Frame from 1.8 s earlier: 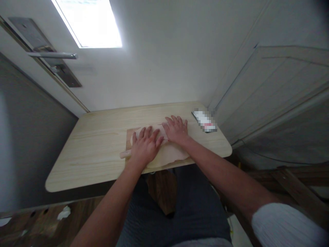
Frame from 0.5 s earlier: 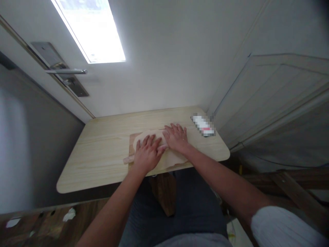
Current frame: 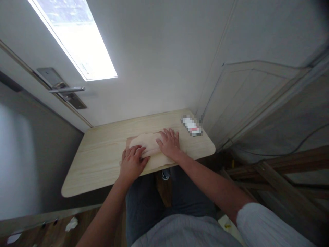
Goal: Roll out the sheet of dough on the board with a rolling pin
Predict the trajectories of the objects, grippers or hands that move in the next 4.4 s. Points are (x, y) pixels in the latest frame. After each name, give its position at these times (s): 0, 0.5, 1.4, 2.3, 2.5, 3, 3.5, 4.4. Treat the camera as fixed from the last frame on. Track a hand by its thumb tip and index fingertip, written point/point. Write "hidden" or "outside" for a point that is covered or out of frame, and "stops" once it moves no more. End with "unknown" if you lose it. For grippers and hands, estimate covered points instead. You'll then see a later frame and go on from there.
wooden rolling pin: (151, 152) (161, 150) (180, 151) (177, 144) (176, 148) (169, 152) (172, 147) (171, 144)
left hand: (147, 157)/(145, 149) (159, 154)/(158, 150) (177, 142)/(174, 137) (177, 131)/(174, 131) (175, 135)/(173, 134) (163, 141)/(163, 137) (168, 137)/(167, 132) (168, 130)/(165, 132)
right hand: (157, 140)/(160, 133) (167, 153)/(166, 148) (189, 156)/(187, 152) (186, 142)/(189, 141) (184, 148)/(187, 147) (177, 157)/(180, 154) (179, 148)/(182, 146) (180, 139)/(181, 140)

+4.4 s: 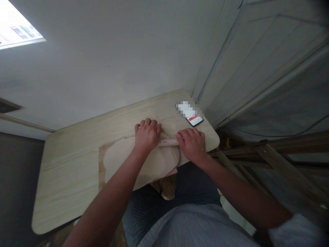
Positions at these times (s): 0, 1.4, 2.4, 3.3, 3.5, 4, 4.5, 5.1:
wooden rolling pin: (166, 143) (166, 143) (166, 136) (167, 143) (168, 147) (171, 160) (169, 167) (165, 148)
left hand: (160, 125)/(157, 126) (161, 127)/(157, 130) (162, 115)/(157, 121) (164, 128)/(160, 121) (165, 135)/(161, 124) (166, 157)/(161, 142) (166, 178)/(158, 160) (150, 174)/(142, 160)
right hand: (178, 135)/(179, 135) (169, 143)/(173, 138) (166, 134)/(174, 135) (170, 149)/(173, 137) (172, 154)/(173, 141) (176, 168)/(175, 154) (180, 169)/(176, 162) (173, 152)/(170, 145)

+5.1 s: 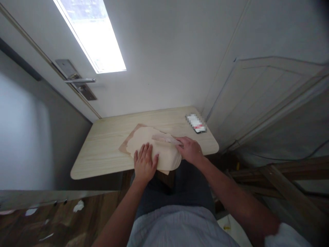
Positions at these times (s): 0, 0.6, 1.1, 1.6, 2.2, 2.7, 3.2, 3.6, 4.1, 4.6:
wooden rolling pin: (172, 141) (164, 139) (163, 141) (153, 139) (157, 139) (157, 141) (157, 144) (157, 147) (158, 150) (158, 152)
left hand: (157, 155)/(153, 145) (147, 158)/(146, 149) (146, 158)/(145, 149) (138, 142)/(137, 137) (150, 127)/(148, 123) (151, 128)/(149, 125) (152, 136)/(152, 129) (152, 139)/(152, 132) (152, 145)/(153, 138) (152, 150)/(152, 141)
right hand: (178, 145)/(176, 140) (171, 142)/(169, 138) (170, 142)/(168, 139) (166, 141)/(164, 137) (161, 129)/(166, 125) (162, 131)/(167, 126) (162, 138)/(168, 130) (163, 143)/(168, 133) (164, 150)/(169, 139) (162, 161)/(170, 145)

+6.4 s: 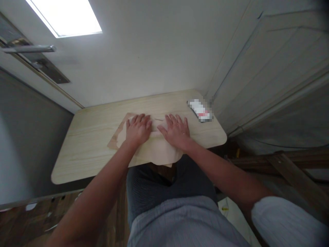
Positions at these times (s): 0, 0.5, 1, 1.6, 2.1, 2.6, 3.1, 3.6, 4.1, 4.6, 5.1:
wooden rolling pin: (155, 134) (154, 128) (153, 125) (153, 126) (155, 132) (158, 142) (153, 137) (153, 106) (143, 104) (147, 91) (118, 99)
sheet of dough: (152, 142) (152, 142) (152, 142) (152, 142) (152, 142) (152, 142) (152, 142) (152, 139) (153, 140) (146, 135) (133, 136)
left hand: (150, 122)/(150, 116) (149, 113)/(147, 114) (148, 103)/(145, 106) (148, 104)/(145, 107) (151, 119)/(150, 116) (154, 139)/(152, 131) (135, 135)/(132, 129) (126, 131)/(119, 137) (128, 129)/(128, 129) (116, 123)/(117, 122) (103, 124)/(103, 124)
right hand: (159, 127)/(166, 116) (158, 116)/(164, 111) (158, 109)/(166, 109) (158, 109)/(166, 110) (160, 122)/(167, 115) (162, 149)/(168, 134) (167, 143)/(170, 138) (155, 115)/(158, 113) (149, 119)/(149, 115) (144, 113)/(149, 109) (128, 113)/(126, 110)

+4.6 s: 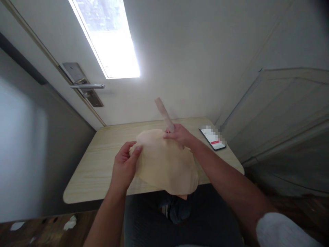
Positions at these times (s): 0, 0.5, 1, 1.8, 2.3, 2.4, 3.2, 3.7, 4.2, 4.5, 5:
wooden rolling pin: (167, 119) (139, 122) (160, 128) (192, 146) (172, 123) (174, 122) (181, 149) (178, 150) (176, 147) (175, 144) (173, 140)
sheet of dough: (164, 160) (148, 157) (147, 157) (154, 167) (166, 171) (169, 170) (172, 164) stops
wooden cutting board: (162, 164) (162, 164) (162, 164) (168, 163) (171, 156) (171, 156) (171, 151) stops
left hand: (142, 148)/(139, 145) (124, 144)/(123, 143) (126, 159)/(117, 152) (157, 204)/(149, 185) (192, 221)/(185, 193) (198, 231)/(193, 199) (177, 191)/(176, 172) (172, 147)/(170, 140) (172, 140)/(170, 133) (171, 136)/(170, 130) (169, 128)/(167, 127)
right hand: (163, 137)/(167, 135) (145, 135)/(144, 132) (162, 140)/(163, 138) (193, 155)/(196, 154) (178, 130)/(179, 127) (179, 129)/(181, 127) (188, 156)/(187, 150) (183, 155)/(181, 147) (184, 139)/(184, 134) (181, 134)/(182, 130) (178, 130)/(181, 125)

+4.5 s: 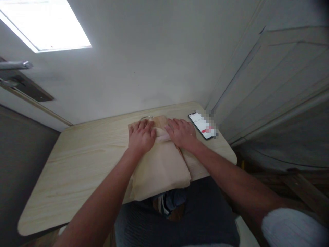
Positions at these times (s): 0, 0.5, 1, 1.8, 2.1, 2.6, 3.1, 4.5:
wooden rolling pin: (160, 139) (159, 134) (162, 143) (163, 139) (162, 135) (160, 133) (160, 130) (159, 126)
left hand: (155, 130)/(154, 123) (152, 121)/(150, 120) (155, 139)/(152, 132) (159, 138)/(152, 128) (157, 130)/(151, 121) (156, 123)/(153, 117) (157, 120)/(154, 117) (153, 113)/(150, 113)
right hand: (167, 127)/(169, 120) (164, 121)/(167, 115) (170, 137)/(172, 129) (168, 133)/(170, 124) (166, 126)/(168, 120) (163, 121)/(166, 115) (162, 117)/(165, 113) (161, 111)/(167, 111)

